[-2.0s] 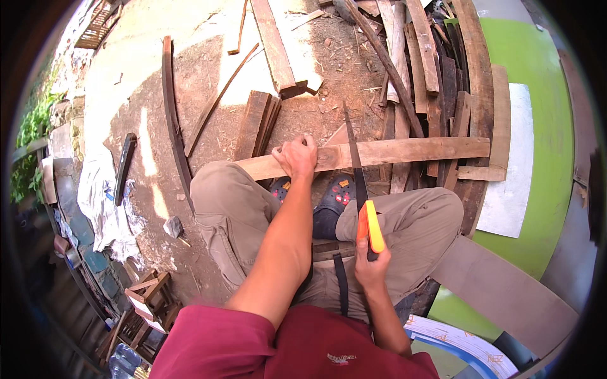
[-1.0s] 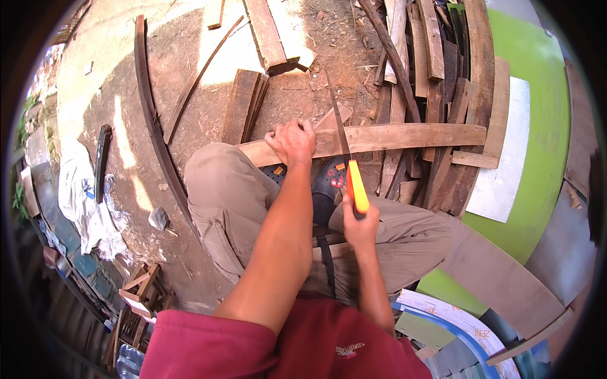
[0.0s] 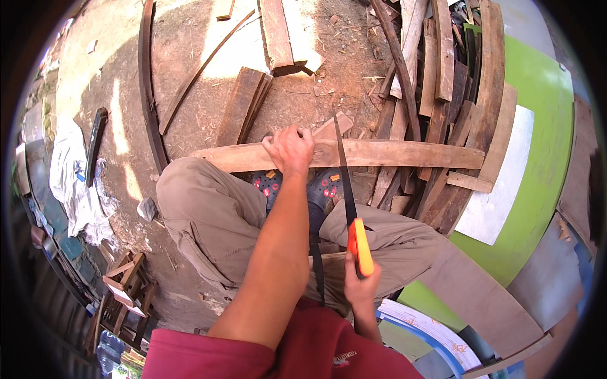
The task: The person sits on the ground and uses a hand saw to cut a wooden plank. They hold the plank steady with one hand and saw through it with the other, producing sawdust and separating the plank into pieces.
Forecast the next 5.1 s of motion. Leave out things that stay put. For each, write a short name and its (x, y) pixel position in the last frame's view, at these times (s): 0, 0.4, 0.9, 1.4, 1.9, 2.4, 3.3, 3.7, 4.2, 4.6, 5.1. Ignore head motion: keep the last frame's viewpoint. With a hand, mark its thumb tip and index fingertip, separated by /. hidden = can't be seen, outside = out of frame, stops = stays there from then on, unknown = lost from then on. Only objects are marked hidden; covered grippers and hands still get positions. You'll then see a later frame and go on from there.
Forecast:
hand saw with orange and yellow handle: (351, 213) (349, 194) (344, 127) (346, 158) (360, 243) (348, 192) (357, 238) (343, 140) (354, 220) (343, 148) (344, 137)
right hand: (349, 253)/(348, 254) (345, 233)/(344, 236) (337, 161)/(338, 165) (342, 195)/(341, 197) (357, 288)/(355, 285) (341, 231)/(344, 241) (352, 282)/(351, 282) (332, 176)/(333, 183) (351, 263)/(350, 269) (336, 187)/(336, 193) (337, 176)/(336, 183)

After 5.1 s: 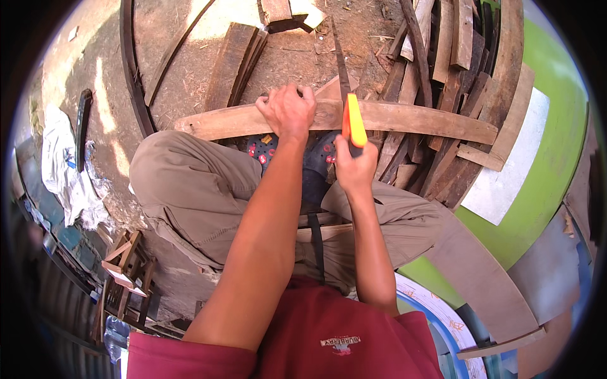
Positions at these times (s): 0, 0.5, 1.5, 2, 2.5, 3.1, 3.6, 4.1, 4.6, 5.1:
hand saw with orange and yellow handle: (346, 97) (367, 225) (344, 98) (358, 175) (350, 202) (333, 130) (384, 171) (382, 172) (401, 184) (389, 180)
long light-brown wooden plank: (336, 115) (334, 113) (334, 111) (333, 112) (342, 111) (348, 107) (367, 102) (376, 92) (376, 67) (373, 55)
left hand: (301, 89)/(294, 95) (299, 87)/(293, 92) (301, 86)/(295, 92) (299, 86)/(291, 92) (298, 86)/(289, 89) (298, 83)/(289, 87) (324, 92)/(300, 77) (327, 113)/(311, 75) (332, 74)/(310, 42) (307, 63)/(315, 40)
right hand: (339, 140)/(338, 148) (359, 271)/(360, 279) (335, 139)/(335, 145) (354, 221)/(353, 229) (342, 241)/(343, 247) (319, 168)/(323, 171) (356, 205)/(355, 209) (357, 211)/(358, 207) (372, 216)/(374, 213) (365, 210)/(365, 207)

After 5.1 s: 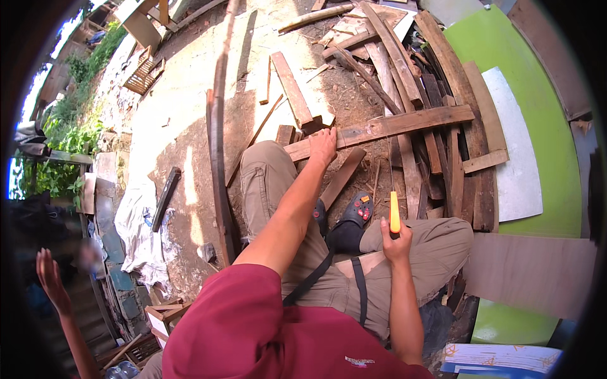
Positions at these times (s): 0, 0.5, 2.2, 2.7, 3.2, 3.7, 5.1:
long light-brown wooden plank: (370, 130) (359, 134) (344, 142) (350, 141) (358, 149) (363, 151) (388, 151)
left hand: (332, 148)/(333, 131) (316, 154)/(315, 137) (327, 164)/(318, 146) (333, 157)/(326, 142) (326, 167)/(320, 151) (324, 166)/(320, 152) (347, 175)/(341, 156)

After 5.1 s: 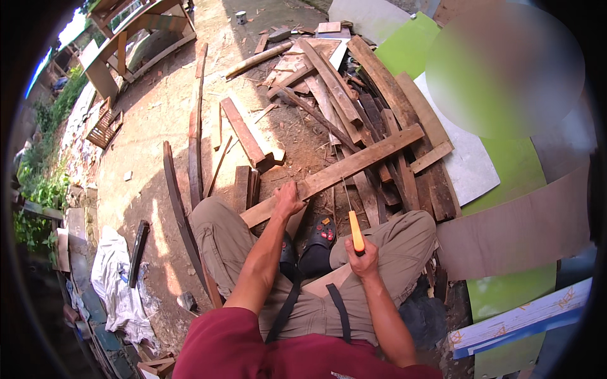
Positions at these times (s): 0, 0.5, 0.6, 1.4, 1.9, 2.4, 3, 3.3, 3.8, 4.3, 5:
hand saw with orange and yellow handle: (351, 209) (347, 202) (343, 202) (339, 214) (329, 229) (335, 228) (301, 173) (335, 229) (303, 176) (345, 249) (326, 211)
long light-brown wooden plank: (337, 172) (322, 178) (324, 179) (324, 182) (315, 187) (314, 193) stops
left hand: (303, 202)/(294, 187) (302, 199)/(285, 184) (306, 200)/(289, 187) (318, 190)/(314, 186) (281, 186)/(279, 191) (281, 191)/(279, 200) stops
right hand: (345, 239)/(348, 241) (345, 230)/(349, 232) (343, 231)/(346, 232) (346, 240)/(352, 235) (335, 259)/(345, 259) (339, 255)/(351, 257) (305, 192)/(312, 196) (339, 253)/(344, 254) (308, 196)/(312, 204) (347, 278)/(353, 284) (333, 241)/(338, 248)

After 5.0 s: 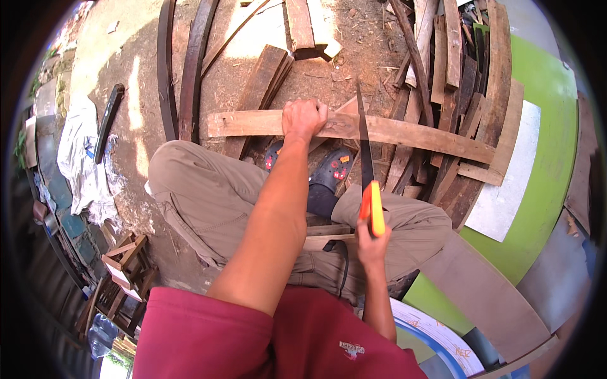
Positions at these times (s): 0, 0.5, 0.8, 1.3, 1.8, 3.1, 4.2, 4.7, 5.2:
hand saw with orange and yellow handle: (367, 178) (364, 108) (365, 152) (366, 116) (370, 241) (364, 111) (369, 238) (363, 111) (369, 184)
right hand: (357, 220)/(358, 230) (359, 141)/(358, 153) (356, 195)/(357, 206) (361, 158)/(361, 169) (358, 283)/(359, 291) (361, 153)/(360, 163) (359, 274)/(360, 281) (363, 151)/(361, 163) (364, 227)/(363, 235)

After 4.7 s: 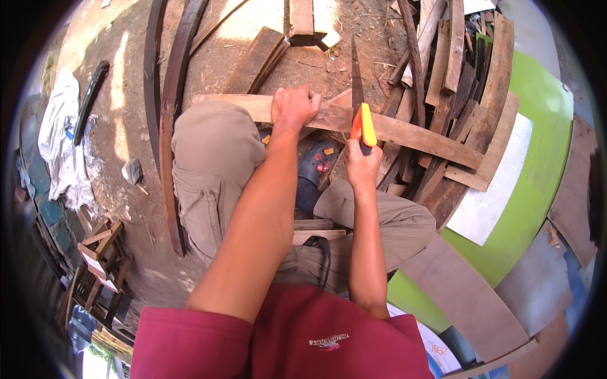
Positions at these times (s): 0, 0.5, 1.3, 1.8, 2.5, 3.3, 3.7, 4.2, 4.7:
hand saw with orange and yellow handle: (358, 106) (358, 181) (359, 174) (355, 186) (356, 146) (359, 140) (362, 199) (360, 197) (362, 121)
right hand: (354, 147)/(351, 159) (351, 225)/(349, 233) (354, 217)/(351, 226) (342, 228)/(343, 237) (344, 189)/(342, 197) (350, 183)/(349, 192) (356, 242)/(356, 248) (349, 241)/(348, 247) (359, 154)/(361, 164)

